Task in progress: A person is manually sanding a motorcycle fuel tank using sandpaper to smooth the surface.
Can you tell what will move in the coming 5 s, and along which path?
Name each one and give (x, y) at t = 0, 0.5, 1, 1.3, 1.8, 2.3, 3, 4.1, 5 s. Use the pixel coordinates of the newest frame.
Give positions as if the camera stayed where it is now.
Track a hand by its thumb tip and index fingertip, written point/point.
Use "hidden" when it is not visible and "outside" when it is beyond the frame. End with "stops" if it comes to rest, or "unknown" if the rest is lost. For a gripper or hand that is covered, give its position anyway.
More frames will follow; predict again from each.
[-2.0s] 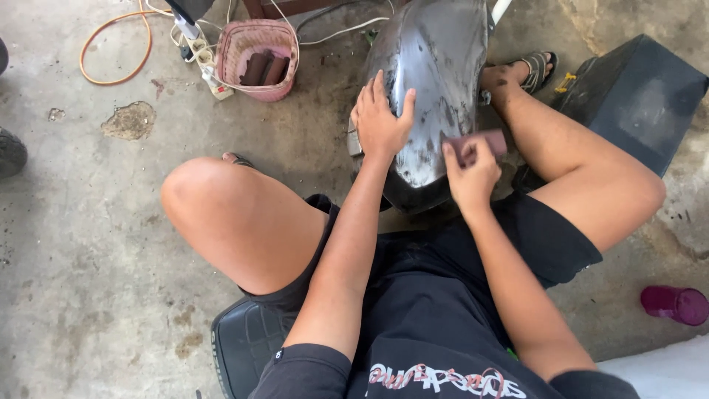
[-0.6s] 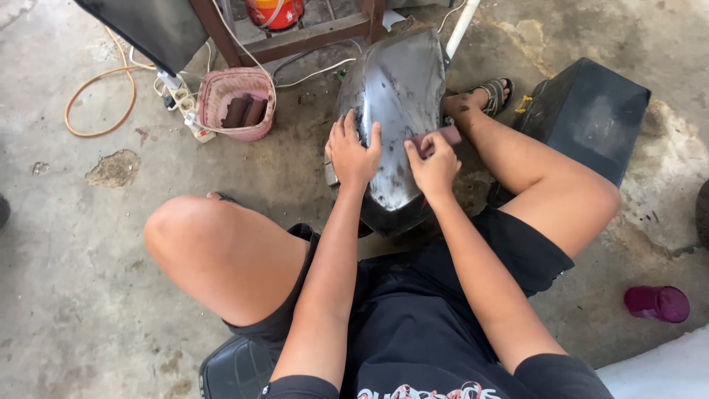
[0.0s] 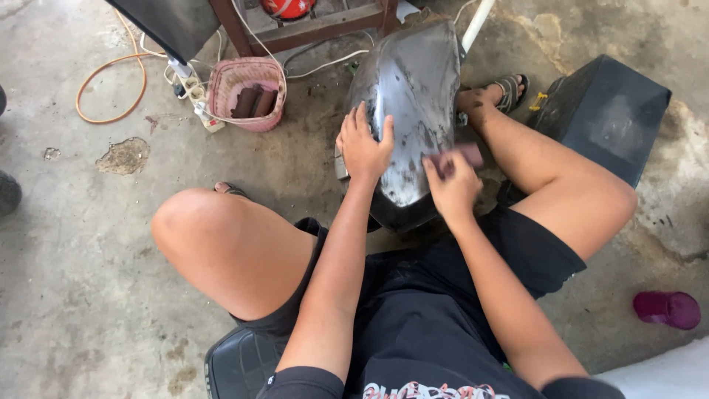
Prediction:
reddish-brown folded sandpaper: (455, 158) (456, 168) (456, 162) (459, 165) (459, 155) (455, 137) (458, 144) (460, 170) (452, 152)
right hand: (422, 162)/(440, 169) (427, 170)/(444, 177) (429, 160)/(444, 177) (432, 166)/(446, 182) (431, 155)/(445, 168) (429, 136)/(442, 151) (427, 145)/(444, 154) (432, 171)/(447, 182) (426, 152)/(438, 165)

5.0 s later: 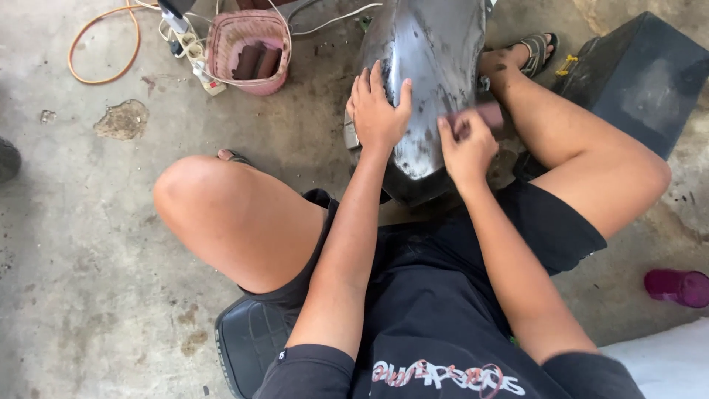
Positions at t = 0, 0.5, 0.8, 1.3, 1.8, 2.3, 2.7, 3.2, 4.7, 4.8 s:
reddish-brown folded sandpaper: (472, 120) (466, 102) (471, 118) (467, 101) (471, 114) (472, 135) (472, 130) (479, 134) (482, 61) (480, 70)
right hand: (444, 120)/(456, 134) (436, 105)/(450, 121) (442, 120)/(454, 134) (435, 105)/(450, 114) (441, 116)/(455, 131) (442, 138)/(456, 154) (442, 132)/(455, 149) (450, 132)/(466, 152) (447, 72)/(462, 78) (452, 86)/(470, 71)

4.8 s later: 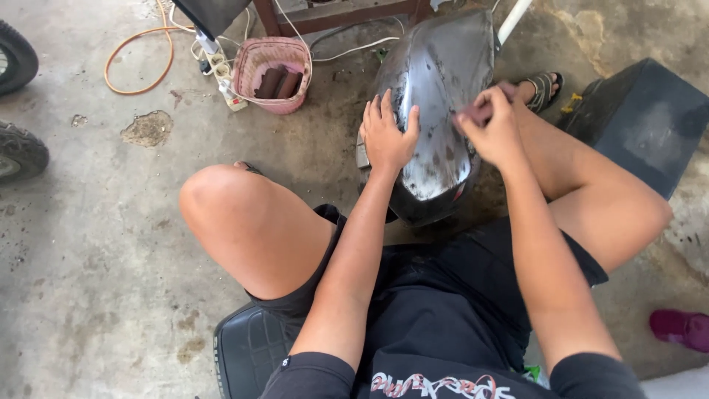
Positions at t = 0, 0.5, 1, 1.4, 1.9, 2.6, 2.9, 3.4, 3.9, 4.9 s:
reddish-brown folded sandpaper: (486, 104) (472, 136) (473, 150) (470, 157) (467, 158) (468, 145) (467, 136) (467, 149) (471, 153) (467, 145)
right hand: (460, 117)/(477, 105) (474, 154)/(473, 133) (466, 155)/(482, 140) (454, 153)/(467, 150) (449, 158)/(469, 154) (448, 138)/(466, 141) (450, 129)/(469, 133) (449, 141)/(468, 144) (453, 151)/(471, 153) (453, 132)/(466, 144)

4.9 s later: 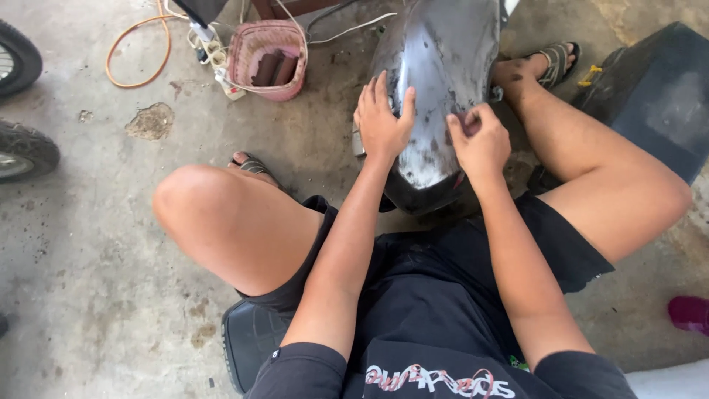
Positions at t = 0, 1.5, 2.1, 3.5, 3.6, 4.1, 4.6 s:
reddish-brown folded sandpaper: (466, 129) (468, 125) (465, 166) (464, 157) (465, 168) (464, 147) (463, 141)
right hand: (451, 116)/(466, 128) (454, 113)/(467, 126) (458, 146)/(468, 158) (456, 136)/(470, 148) (457, 148)/(471, 159) (452, 127)/(464, 138) (452, 122)/(464, 134)

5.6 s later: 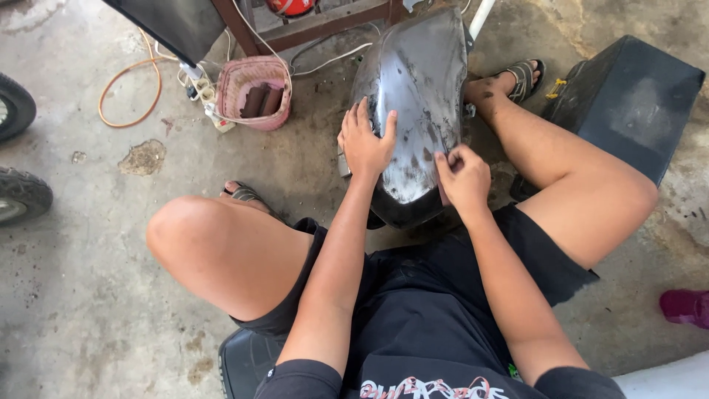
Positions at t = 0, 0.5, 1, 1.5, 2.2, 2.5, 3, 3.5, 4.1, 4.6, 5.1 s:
reddish-brown folded sandpaper: (446, 175) (439, 153) (443, 163) (447, 181) (446, 156) (445, 163) (452, 160) (453, 160) (447, 141) (445, 160) (440, 138)
right hand: (437, 154)/(450, 165) (429, 135)/(443, 143) (433, 144)/(445, 154) (437, 162)/(450, 172) (433, 159)/(448, 147) (436, 159)/(440, 142) (433, 159)/(453, 151) (432, 159)/(456, 149) (430, 137)/(450, 134) (427, 157)/(450, 152) (423, 134)/(449, 126)

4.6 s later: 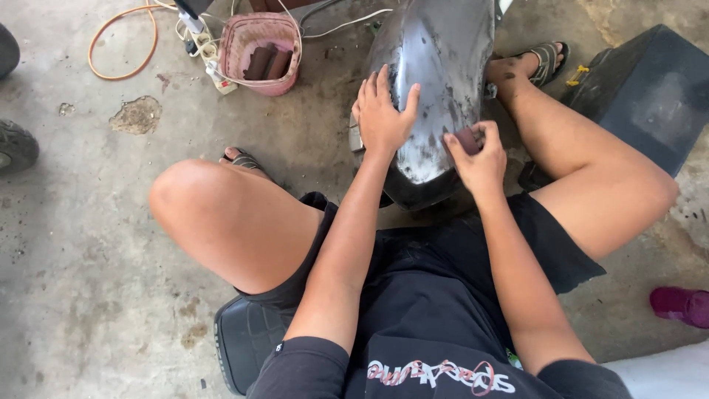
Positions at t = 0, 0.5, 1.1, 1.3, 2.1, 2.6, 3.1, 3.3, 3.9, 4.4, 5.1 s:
reddish-brown folded sandpaper: (465, 142) (462, 118) (470, 143) (466, 120) (466, 128) (463, 148) (465, 126) (465, 141) (465, 124) (466, 119) (470, 121)
right hand: (447, 138)/(471, 133) (444, 112)/(473, 106) (452, 138)/(483, 128) (449, 113)/(479, 102) (449, 123)/(482, 109) (448, 142)/(482, 128) (446, 122)/(485, 104) (445, 137)/(483, 116) (446, 120)/(485, 101) (449, 113)/(481, 99) (450, 118)/(489, 103)

